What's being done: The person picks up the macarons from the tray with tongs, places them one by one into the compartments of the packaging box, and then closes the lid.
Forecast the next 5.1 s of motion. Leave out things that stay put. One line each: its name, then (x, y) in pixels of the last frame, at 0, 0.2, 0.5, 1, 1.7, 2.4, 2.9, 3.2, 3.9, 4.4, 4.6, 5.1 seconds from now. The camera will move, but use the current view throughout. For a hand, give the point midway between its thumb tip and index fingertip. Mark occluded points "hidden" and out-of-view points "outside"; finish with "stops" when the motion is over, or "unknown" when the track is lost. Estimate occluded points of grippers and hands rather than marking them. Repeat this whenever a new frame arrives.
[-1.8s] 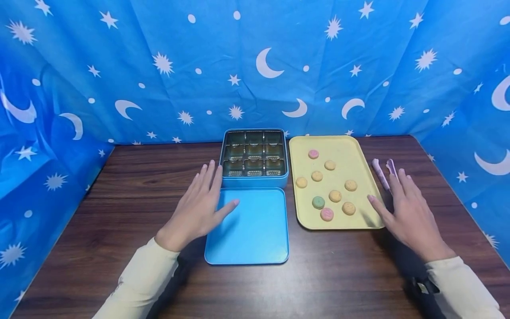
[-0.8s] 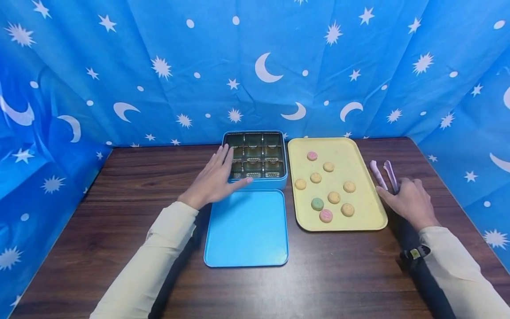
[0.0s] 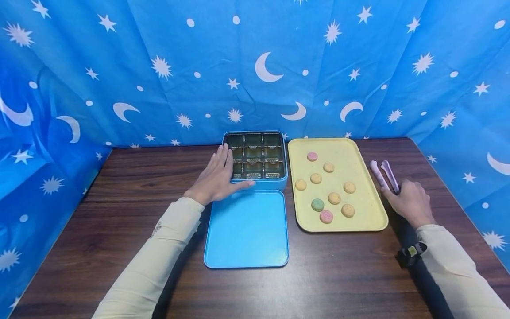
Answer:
pink tongs: (386, 177) (386, 175) (385, 171) (372, 167) (354, 170) (344, 174) (343, 173) (344, 173) (338, 166) (326, 161) (318, 160) (301, 163)
yellow macaron: (328, 167) (328, 167) (328, 167) (328, 167) (328, 167) (328, 167) (328, 167) (330, 165) (324, 158) (312, 153) (304, 153) (286, 157)
right hand: (376, 192) (377, 190) (378, 183) (367, 175) (348, 177) (339, 182) (337, 183) (338, 183) (335, 173) (324, 169) (318, 169) (302, 171)

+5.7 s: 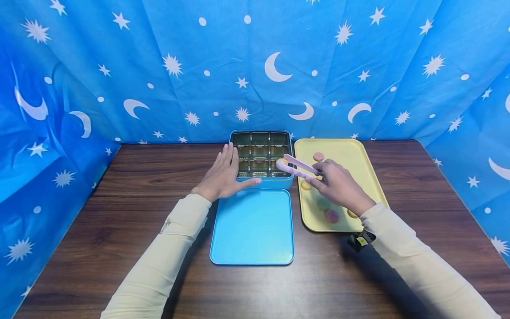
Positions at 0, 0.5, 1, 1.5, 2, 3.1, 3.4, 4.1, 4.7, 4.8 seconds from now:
pink tongs: (299, 168) (298, 169) (309, 161) (323, 157) (329, 158) (330, 162) (330, 162) (332, 158) (320, 155) (318, 154)
yellow macaron: (282, 162) (281, 164) (278, 173) stops
pink macaron: (319, 156) (319, 156) (319, 156) (319, 156) (319, 156) (319, 156) (319, 155) (321, 150) (308, 146) (305, 146)
right hand: (298, 175) (296, 176) (308, 169) (320, 167) (325, 168) (325, 172) (326, 172) (328, 169) (318, 164) (315, 164)

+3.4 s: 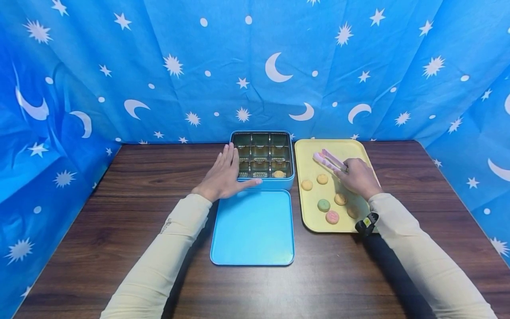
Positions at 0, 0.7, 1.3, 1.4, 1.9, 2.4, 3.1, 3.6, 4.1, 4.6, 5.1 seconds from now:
pink tongs: (330, 162) (332, 159) (320, 156) (318, 155) (303, 159) (289, 164) (279, 166) (277, 168) (294, 163) (314, 167) (321, 180)
pink macaron: (320, 155) (321, 151) (308, 147) (305, 147) (289, 151) (274, 156) (265, 160) (263, 164) (265, 175) stops
right hand: (326, 172) (328, 169) (318, 164) (315, 164) (302, 166) (289, 169) (278, 173) (277, 175) (294, 170) (312, 176) (321, 186)

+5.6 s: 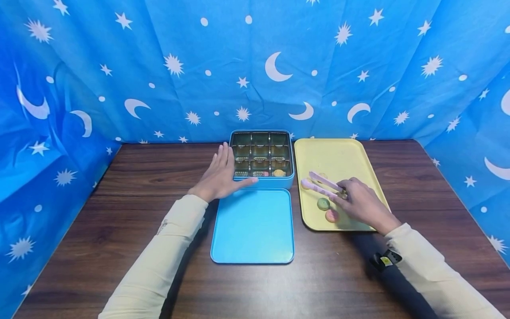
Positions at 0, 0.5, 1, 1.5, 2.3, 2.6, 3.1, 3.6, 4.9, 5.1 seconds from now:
pink tongs: (323, 185) (323, 186) (321, 187) (324, 185) (327, 177) (324, 170) (315, 160) (299, 157) (263, 165) (261, 166)
yellow macaron: (306, 184) (306, 184) (306, 184) (309, 181) (311, 170) (309, 163) (300, 154) (284, 150) (249, 160) (246, 162)
right hand: (322, 193) (321, 193) (320, 193) (322, 192) (325, 185) (324, 178) (315, 169) (298, 166) (263, 170) (261, 171)

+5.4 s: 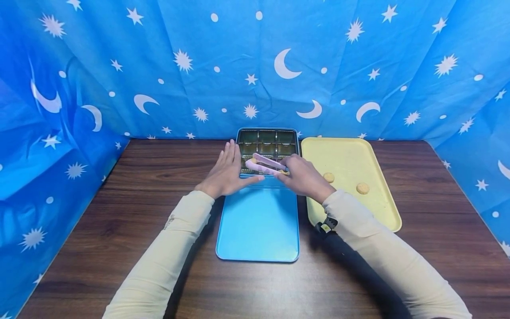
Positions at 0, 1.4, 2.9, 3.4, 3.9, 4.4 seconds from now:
pink tongs: (266, 165) (314, 155) (346, 182) (345, 182) (345, 181) (345, 170)
yellow macaron: (252, 161) (248, 171) stops
yellow macaron: (328, 177) (328, 177) (328, 177) (328, 177) (330, 174) (329, 163)
right hand: (267, 171) (311, 165) (341, 190) (341, 192) (341, 189) (341, 178)

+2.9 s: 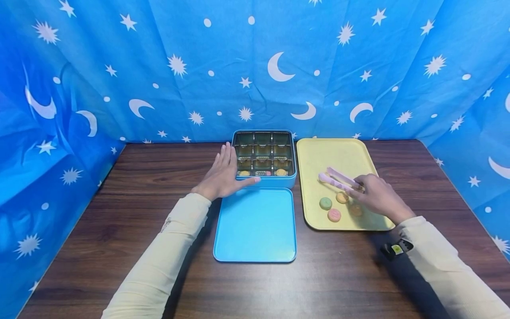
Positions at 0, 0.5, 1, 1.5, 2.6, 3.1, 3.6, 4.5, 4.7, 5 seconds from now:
pink tongs: (340, 182) (340, 182) (340, 180) (339, 170) (315, 154) (301, 154) (297, 154) (307, 158) (312, 160) (328, 167)
yellow macaron: (324, 176) (324, 176) (325, 174) (323, 163) (301, 147) (287, 147) (283, 147) (285, 158) stops
right hand: (336, 190) (336, 191) (336, 188) (336, 178) (311, 162) (298, 161) (293, 162) (304, 166) (312, 169) (325, 175)

